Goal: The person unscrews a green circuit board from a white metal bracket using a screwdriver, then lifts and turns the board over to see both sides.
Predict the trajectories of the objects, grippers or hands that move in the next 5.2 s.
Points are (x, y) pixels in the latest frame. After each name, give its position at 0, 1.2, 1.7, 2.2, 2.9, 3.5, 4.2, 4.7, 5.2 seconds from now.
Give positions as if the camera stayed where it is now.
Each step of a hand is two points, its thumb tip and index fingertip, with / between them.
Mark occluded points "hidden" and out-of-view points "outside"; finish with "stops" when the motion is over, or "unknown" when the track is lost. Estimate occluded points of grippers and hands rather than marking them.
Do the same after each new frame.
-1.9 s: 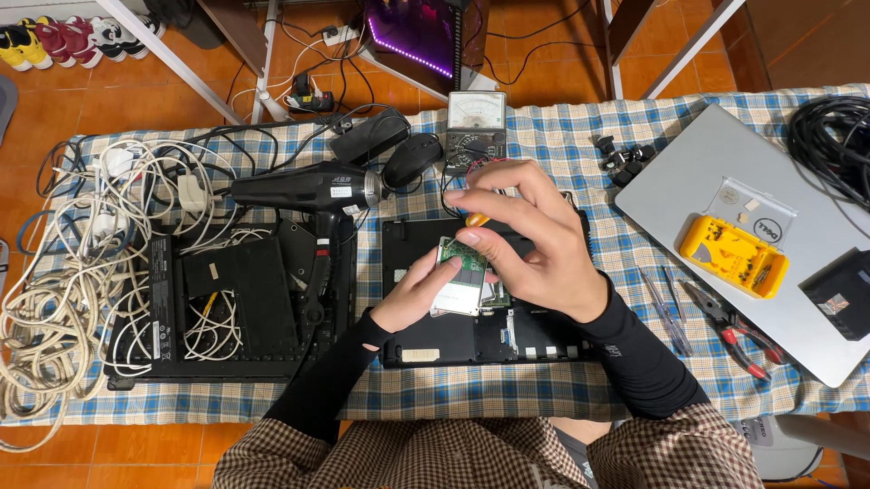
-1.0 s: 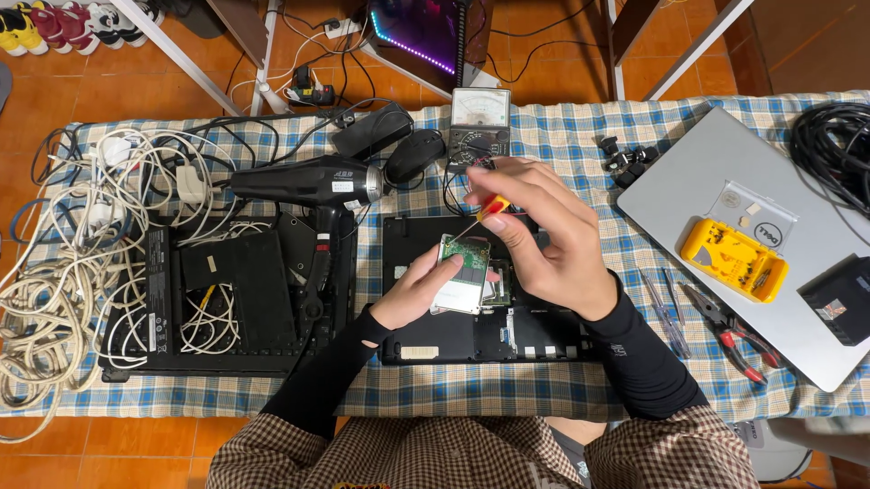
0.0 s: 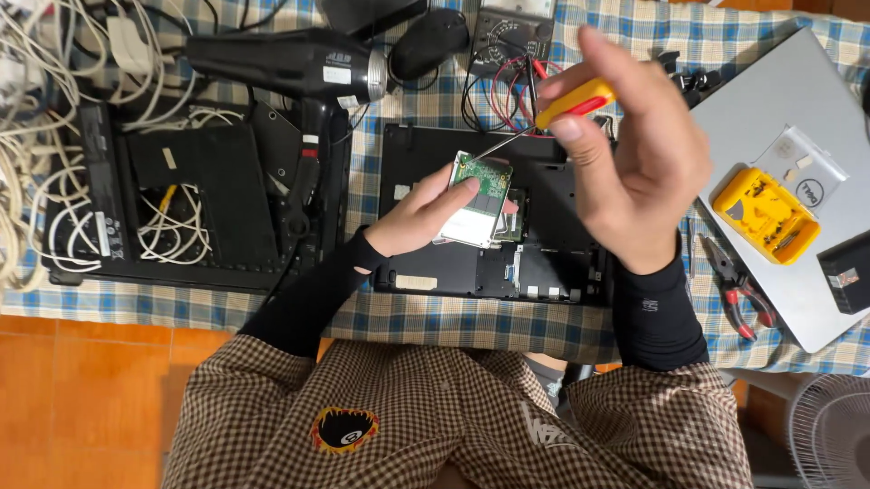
yellow and red screwdriver: (546, 120) hidden hidden outside outside outside (724, 276) (672, 271) (626, 267)
green circuit board: (481, 185) (475, 198) (475, 195) (458, 199) (454, 208) (461, 206) (468, 173) (478, 187) (474, 185)
white metal bracket: (472, 215) (466, 227) (465, 225) (455, 231) (449, 240) (457, 238) (465, 205) (469, 219) (472, 215)
left hand: (473, 182)/(498, 171) (464, 201)/(486, 188) (461, 196)/(489, 187) (453, 203)/(475, 192) (455, 204)/(467, 194) (452, 206)/(470, 191) (449, 178)/(478, 162) (465, 191)/(491, 195) (474, 192)/(490, 183)

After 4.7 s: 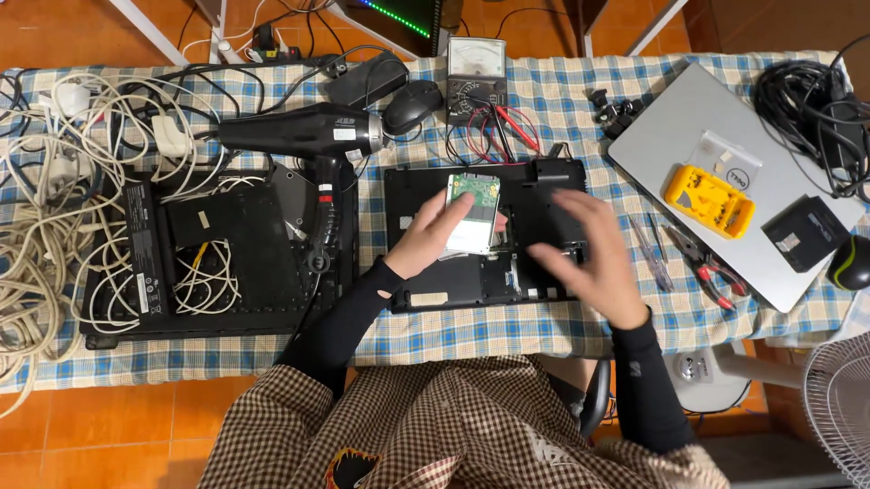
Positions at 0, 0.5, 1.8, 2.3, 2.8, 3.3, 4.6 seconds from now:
yellow and red screwdriver: (648, 250) (607, 253) stops
green circuit board: (474, 197) (471, 196) (481, 195) (488, 196) (492, 197) (494, 200) (484, 219)
white metal bracket: (470, 225) (473, 222) (472, 230) (475, 232) (470, 225) (471, 221) (467, 196)
left hand: (464, 201)/(486, 203) (471, 203)/(482, 195) (473, 202)/(485, 198) (477, 205)/(487, 203) (463, 187)/(494, 191) (461, 187)/(490, 187) (435, 190)/(469, 185)
right hand: (535, 250)/(559, 198) (471, 248)/(479, 169) (480, 218)/(487, 164) (490, 209)/(497, 180) (491, 212)/(501, 185) (493, 212)/(508, 188) (497, 227)/(498, 216)

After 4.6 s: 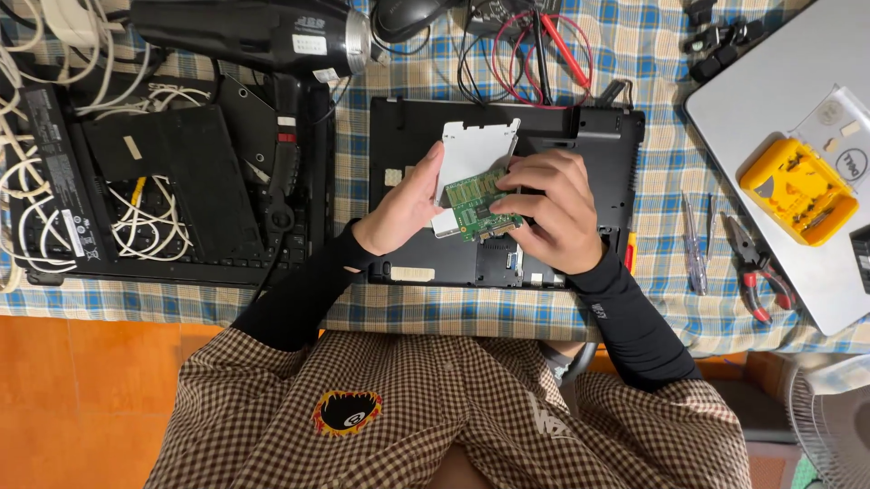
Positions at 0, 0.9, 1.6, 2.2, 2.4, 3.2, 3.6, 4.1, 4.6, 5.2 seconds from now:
green circuit board: (483, 204) (494, 206) (486, 195) (494, 180) (497, 182) (472, 144) (471, 150) (480, 160) (490, 158) (491, 153)
white metal bracket: (470, 160) (466, 164) (462, 160) (459, 156) (456, 153) (415, 141) (420, 143) (430, 148) (433, 143) (429, 140)
left hand: (429, 151)/(475, 143) (470, 209)/(474, 134) (479, 228)/(487, 143) (483, 214)/(487, 149) (484, 210)/(482, 140) (462, 173)/(459, 137) (464, 177)/(461, 143) (462, 171)/(456, 134) stops
right hand: (499, 215)/(501, 204) (500, 213)/(507, 204) (501, 208)/(499, 201) (514, 197)/(510, 187) (523, 196)/(515, 182) (487, 185)/(497, 173) (492, 183)/(503, 171) (508, 174)/(515, 170) (523, 165)/(523, 166) (538, 156)/(525, 162)

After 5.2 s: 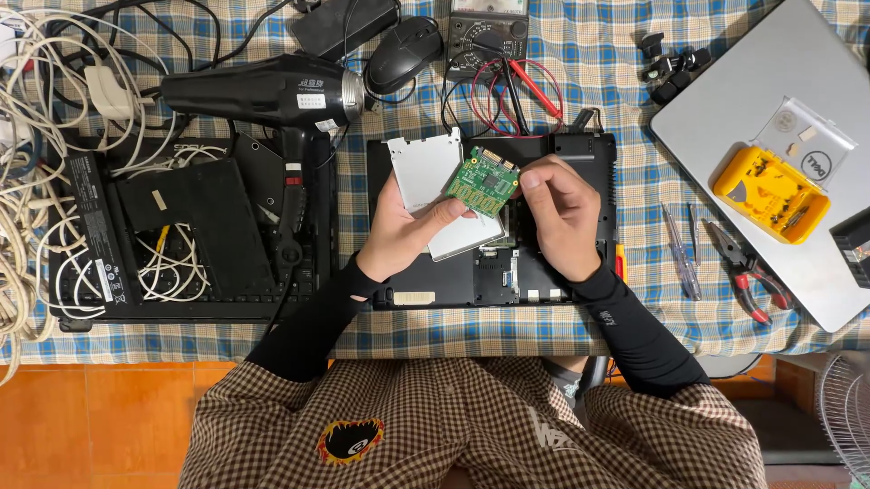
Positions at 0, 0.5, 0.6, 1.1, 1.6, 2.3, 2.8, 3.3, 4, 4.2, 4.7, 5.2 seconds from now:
green circuit board: (484, 181) (481, 179) (481, 178) (482, 180) (482, 180) (483, 218) (507, 200) (496, 190) (491, 174) stops
white metal bracket: (426, 174) (421, 174) (421, 174) (417, 175) (417, 172) (445, 186) (449, 192) (444, 198) (428, 184) (425, 183) (422, 176) (421, 175)
left hand: (458, 203)/(452, 161) (456, 203)/(445, 162) (456, 201)/(443, 160) (456, 202)/(443, 163) (453, 199)/(440, 161) (463, 218)/(461, 168) (479, 237)/(479, 174) (477, 229)/(474, 180) (461, 206)/(466, 184) (459, 203)/(463, 188) stops
right hand: (527, 180)/(517, 187) (523, 182)/(514, 188) (523, 183)/(514, 191) (510, 193)/(507, 192) (508, 198)/(504, 193) (478, 262)/(482, 184) (493, 235)/(514, 171) (494, 215)/(513, 170) (518, 190)/(517, 174) (517, 191)/(517, 173) (516, 194)/(515, 174) (514, 196)/(509, 176)

